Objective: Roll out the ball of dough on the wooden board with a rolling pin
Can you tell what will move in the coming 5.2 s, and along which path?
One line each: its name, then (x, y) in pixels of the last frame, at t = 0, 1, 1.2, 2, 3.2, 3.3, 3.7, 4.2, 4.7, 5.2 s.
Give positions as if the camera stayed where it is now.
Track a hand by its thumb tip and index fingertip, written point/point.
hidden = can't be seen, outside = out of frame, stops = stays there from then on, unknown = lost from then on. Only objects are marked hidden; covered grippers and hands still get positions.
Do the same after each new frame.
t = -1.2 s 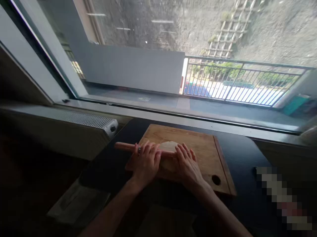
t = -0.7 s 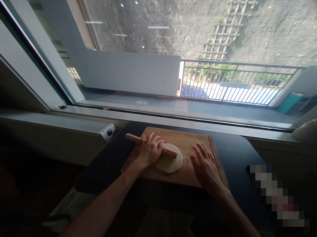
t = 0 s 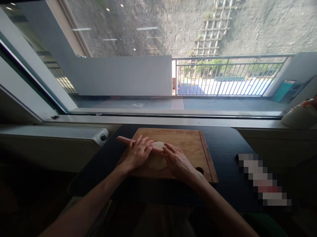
wooden rolling pin: (146, 147) hidden hidden (159, 139) (164, 140) (165, 140) (158, 141) (162, 142) (172, 145) (167, 144)
right hand: (167, 156)/(161, 149) (193, 154)/(189, 143) (202, 155)/(197, 143) (174, 125)/(171, 122) (164, 134)/(162, 132) (165, 135)/(163, 133) (151, 133)/(149, 131) (157, 133)/(155, 134) (176, 135)/(174, 132) (166, 133)/(164, 134)

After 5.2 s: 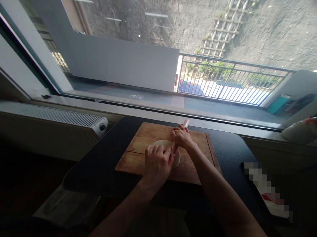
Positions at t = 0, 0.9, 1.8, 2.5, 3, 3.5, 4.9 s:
wooden rolling pin: (176, 144) (171, 140) (182, 145) (189, 155) (188, 147) (189, 152) (155, 143)
left hand: (174, 155)/(174, 149) (162, 140)/(159, 140) (172, 143)/(171, 140) (173, 152)/(175, 146) (176, 137)/(174, 136) (177, 141)/(176, 138) (153, 141)/(153, 140)
right hand: (174, 132)/(171, 133) (175, 127)/(176, 129) (184, 143)/(184, 138) (190, 160)/(190, 149) (187, 144)/(188, 140) (213, 160)/(208, 151) (177, 142)/(172, 139)

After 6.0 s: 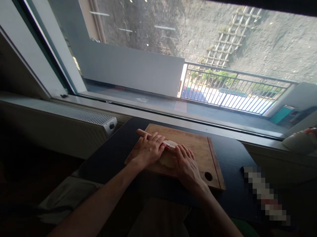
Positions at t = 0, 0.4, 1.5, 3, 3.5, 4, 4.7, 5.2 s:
wooden rolling pin: (164, 143) (168, 140) hidden (179, 144) (179, 145) (171, 146) (166, 149) (165, 143)
left hand: (165, 144)/(166, 138) (174, 139)/(173, 140) unknown
right hand: (175, 158)/(175, 147) (183, 150)/(182, 144) (221, 173)/(221, 161) (229, 177)/(229, 163) (197, 129)/(193, 126) (173, 135)/(171, 134) (169, 135)/(167, 136) (169, 133)/(170, 134)

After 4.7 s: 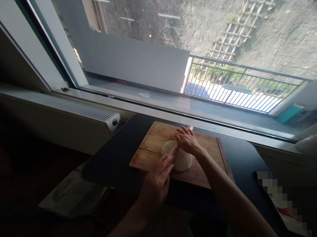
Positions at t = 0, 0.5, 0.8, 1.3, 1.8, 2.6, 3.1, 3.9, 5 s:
wooden rolling pin: (174, 151) (172, 144) (184, 155) (183, 147) (192, 147) (193, 158) (195, 154) (194, 154) (188, 147)
left hand: (168, 173)/(177, 164) (163, 152)/(166, 144) (167, 167)/(175, 155) (172, 146)/(172, 142) (185, 135)/(181, 136) (183, 144)/(184, 142) (194, 141)/(190, 144) (187, 143)/(187, 141) (182, 152)/(180, 143)
right hand: (176, 135)/(174, 135) (177, 132)/(177, 134) (195, 159)/(194, 148) (189, 143)/(188, 140) (197, 146)/(196, 141) (199, 184)/(195, 163) (209, 176)/(204, 159) (210, 171)/(203, 156) (204, 147)/(196, 138)

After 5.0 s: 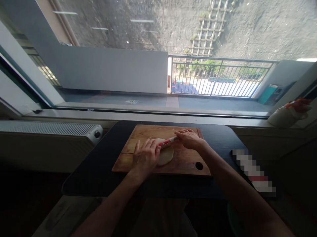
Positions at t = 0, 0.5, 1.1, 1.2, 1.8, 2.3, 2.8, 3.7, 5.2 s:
wooden rolling pin: (166, 143) (165, 144) (142, 151) (143, 149) (147, 144) (155, 142) (158, 144) (155, 153) (154, 144)
left hand: (159, 148)/(158, 141) (157, 147)/(156, 139) (132, 165)/(131, 160) (136, 164)/(135, 156) (154, 140)/(154, 140) (162, 139)/(161, 143) (163, 139)/(163, 135) (145, 156)/(149, 145) (146, 141)/(147, 140)
right hand: (183, 140)/(175, 133) (175, 140)/(176, 137) (146, 128)/(146, 129) (148, 130)/(148, 131) (170, 138)/(167, 139) (172, 154)/(167, 147) (171, 163)/(167, 152) (168, 148)/(166, 145) (160, 133)/(162, 132)

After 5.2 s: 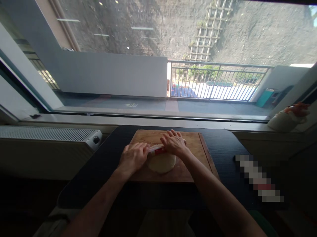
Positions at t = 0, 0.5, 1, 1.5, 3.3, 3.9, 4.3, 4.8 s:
wooden rolling pin: (156, 150) (155, 151) (157, 158) (156, 157) (187, 137) stops
left hand: (148, 147)/(149, 146) (148, 152)/(147, 148) (150, 175)/(152, 159) (151, 165)/(151, 154) unknown
right hand: (162, 139)/(163, 138) (159, 139)/(161, 137) (168, 158)/(167, 146) (164, 153)/(162, 146) (197, 146)/(195, 143) stops

